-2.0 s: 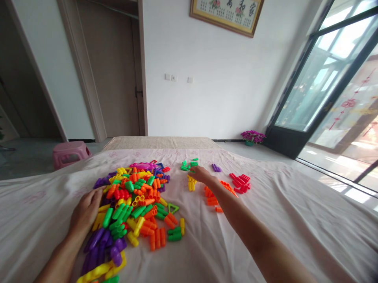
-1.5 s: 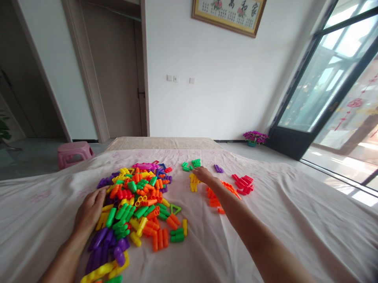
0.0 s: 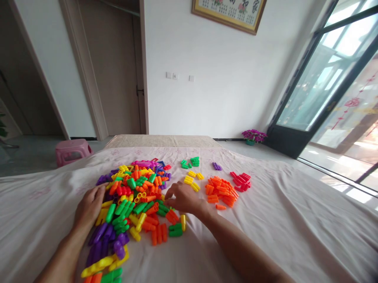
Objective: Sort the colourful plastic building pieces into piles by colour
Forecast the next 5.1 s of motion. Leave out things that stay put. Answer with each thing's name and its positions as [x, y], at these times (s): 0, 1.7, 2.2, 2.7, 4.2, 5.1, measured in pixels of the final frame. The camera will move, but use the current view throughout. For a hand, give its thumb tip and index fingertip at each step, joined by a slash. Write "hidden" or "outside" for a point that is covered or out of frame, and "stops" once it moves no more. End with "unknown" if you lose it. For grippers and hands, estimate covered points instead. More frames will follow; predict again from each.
green tube block: [162, 209] [172, 187] [189, 167] hidden hidden hidden
left hand: [103, 188]/[107, 185] [142, 186]/[144, 183] unknown
right hand: [167, 202]/[168, 199] [170, 186]/[168, 184] [190, 169]/[188, 167] [171, 203]/[167, 197] [176, 211]/[169, 206] [178, 237]/[170, 229]

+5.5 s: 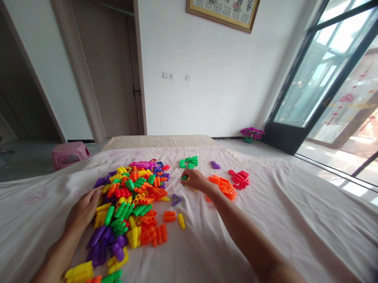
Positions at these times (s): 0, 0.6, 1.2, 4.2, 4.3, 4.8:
orange tube block: [160, 192] [160, 192] [167, 185] hidden hidden hidden
right hand: [184, 184]/[182, 181] [168, 190]/[167, 184] [170, 185]/[169, 187] [218, 175]/[214, 173] [205, 179]/[200, 178] [160, 208]/[159, 194]

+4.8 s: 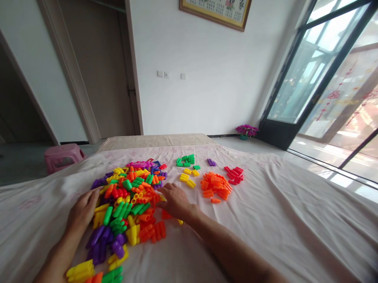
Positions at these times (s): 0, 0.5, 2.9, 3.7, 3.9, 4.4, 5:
orange double tube block: [167, 215] [167, 215] [216, 173] hidden hidden hidden hidden
yellow single peg: [180, 222] [180, 222] [180, 222] [188, 182] [193, 175] hidden hidden
yellow single peg: [162, 198] [162, 198] [162, 198] [162, 198] [162, 198] [162, 198] [192, 174]
small orange tube block: [155, 200] [176, 190] hidden hidden hidden hidden hidden
right hand: [158, 206]/[157, 192] [179, 188]/[174, 185] [215, 175]/[212, 170] [191, 187]/[185, 184] [195, 178]/[189, 172] [163, 203]/[165, 198] [190, 174]/[190, 172]

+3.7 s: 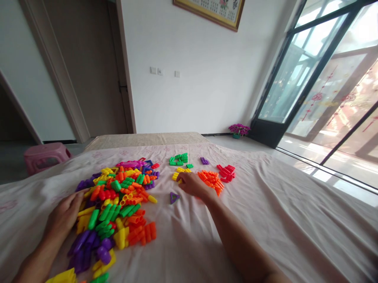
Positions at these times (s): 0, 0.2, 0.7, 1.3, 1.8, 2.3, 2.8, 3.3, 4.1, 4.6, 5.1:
yellow single peg: [180, 181] [185, 173] hidden hidden hidden hidden hidden hidden hidden hidden hidden
yellow single peg: [152, 200] [152, 200] [153, 198] [184, 173] hidden hidden hidden hidden hidden hidden hidden
orange tube block: hidden hidden [144, 197] [144, 197] [145, 201] [182, 176] [203, 170] hidden hidden hidden hidden
orange tube block: hidden hidden hidden [139, 215] [139, 215] [139, 215] [139, 215] [140, 215] [140, 224] [193, 180] hidden
right hand: [183, 185]/[177, 183] [187, 176]/[182, 171] [153, 204]/[156, 198] [182, 173]/[182, 171] [145, 210]/[140, 198] [184, 174]/[180, 177] [203, 169]/[199, 168] [144, 212]/[147, 217] [141, 228]/[142, 226] [193, 174]/[192, 175] [183, 184]/[178, 182]

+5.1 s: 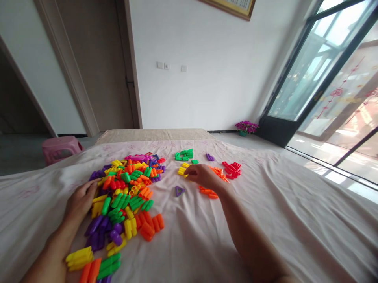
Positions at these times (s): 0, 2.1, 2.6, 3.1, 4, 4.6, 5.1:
orange triple tube block: [157, 223] [149, 224] [187, 181] [203, 170] hidden hidden hidden
dark orange triple tube block: [144, 219] [144, 219] [144, 219] [144, 219] [157, 213] [208, 168] hidden
right hand: [189, 179]/[184, 176] [143, 237]/[147, 211] [188, 184]/[181, 175] [203, 171]/[200, 167] [159, 218]/[159, 208] [211, 171]/[211, 167] [162, 199]/[153, 187]

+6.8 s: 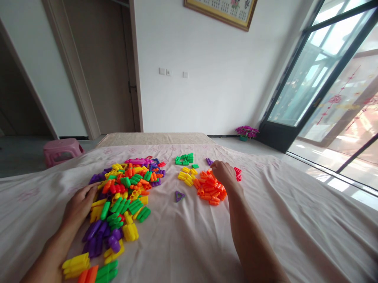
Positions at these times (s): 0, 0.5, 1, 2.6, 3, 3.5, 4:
green double tube block: [144, 215] [144, 215] [146, 216] hidden [188, 161] hidden hidden
small orange tube block: hidden hidden hidden [148, 176] [148, 176] [159, 175] [195, 168]
right hand: [216, 168]/[212, 168] [151, 212]/[145, 206] [148, 221]/[143, 211] unknown

